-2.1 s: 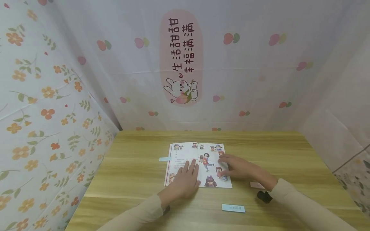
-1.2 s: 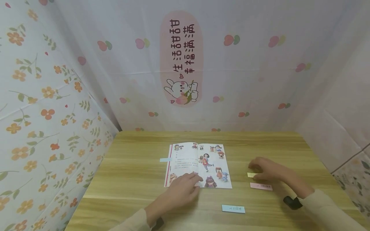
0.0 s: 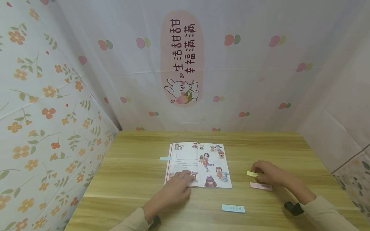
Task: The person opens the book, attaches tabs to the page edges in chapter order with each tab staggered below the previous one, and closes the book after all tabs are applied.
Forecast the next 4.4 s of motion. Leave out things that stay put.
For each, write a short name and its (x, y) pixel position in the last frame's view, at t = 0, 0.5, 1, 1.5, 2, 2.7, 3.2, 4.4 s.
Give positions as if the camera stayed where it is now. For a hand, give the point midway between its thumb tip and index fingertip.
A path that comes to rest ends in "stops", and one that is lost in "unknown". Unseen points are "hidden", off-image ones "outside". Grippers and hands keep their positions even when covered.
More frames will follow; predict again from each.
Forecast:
yellow sticky tab pad: (256, 175) (257, 176) (248, 172) (240, 171) (233, 173) (221, 175) (215, 178) (210, 179)
left hand: (194, 184) (193, 184) (193, 184) (193, 184) (193, 184) (194, 180) (204, 179) (207, 182)
right hand: (257, 178) (259, 180) (250, 175) (241, 174) (233, 176) (222, 178) (215, 181) (214, 184)

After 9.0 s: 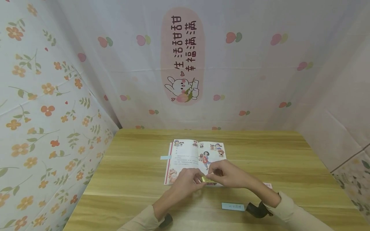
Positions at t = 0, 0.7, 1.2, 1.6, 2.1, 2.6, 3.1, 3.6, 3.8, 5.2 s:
yellow sticky tab pad: (209, 180) (210, 184) (216, 203) (219, 214) stops
single yellow sticky tab: (206, 178) (210, 164) (221, 159) (223, 159) (223, 159) (222, 160) (216, 166) (212, 169) (212, 169) (225, 159)
left hand: (207, 182) (206, 188) (212, 205) (214, 215) (215, 216) (215, 193) (208, 170) (209, 172) (208, 173) (220, 159)
right hand: (211, 180) (219, 166) (229, 160) (230, 160) (231, 161) (230, 162) (225, 167) (221, 172) (220, 172) (233, 161)

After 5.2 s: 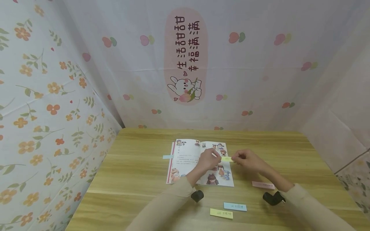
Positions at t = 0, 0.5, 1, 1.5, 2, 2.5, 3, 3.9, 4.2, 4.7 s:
single yellow sticky tab: (227, 159) (231, 160) (233, 162) (233, 162) (234, 162) (234, 163) (233, 162) (235, 161) stops
left hand: (222, 159) (225, 164) (225, 165) (226, 164) (226, 165) (227, 165) (224, 165) (211, 179) (204, 185) (197, 185)
right hand: (235, 161) (240, 162) (241, 163) (241, 164) (241, 164) (240, 164) (237, 160) (223, 164) (219, 171) (221, 182)

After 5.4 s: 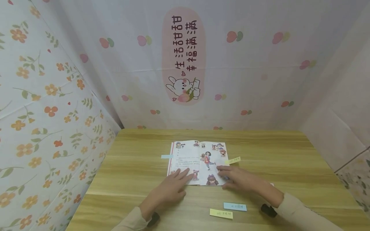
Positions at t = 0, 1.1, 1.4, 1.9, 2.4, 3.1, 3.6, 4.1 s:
single yellow sticky tab: (234, 160) (234, 160) (233, 158) (224, 150) (217, 142) (208, 142) (198, 143) (176, 150)
left hand: (192, 184) (185, 184) (184, 184) (181, 184) (181, 184) (181, 184) (181, 183) (171, 178)
right hand: (223, 182) (229, 180) (229, 178) (226, 173) (215, 164) (215, 156) (209, 161) (199, 170)

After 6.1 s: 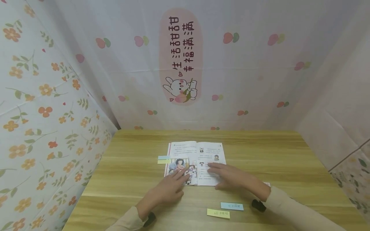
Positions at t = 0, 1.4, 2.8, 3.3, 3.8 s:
left hand: (188, 184) (188, 184) (187, 183) (180, 182) (164, 179)
right hand: (214, 180) (223, 179) (217, 161) (202, 168) (196, 180)

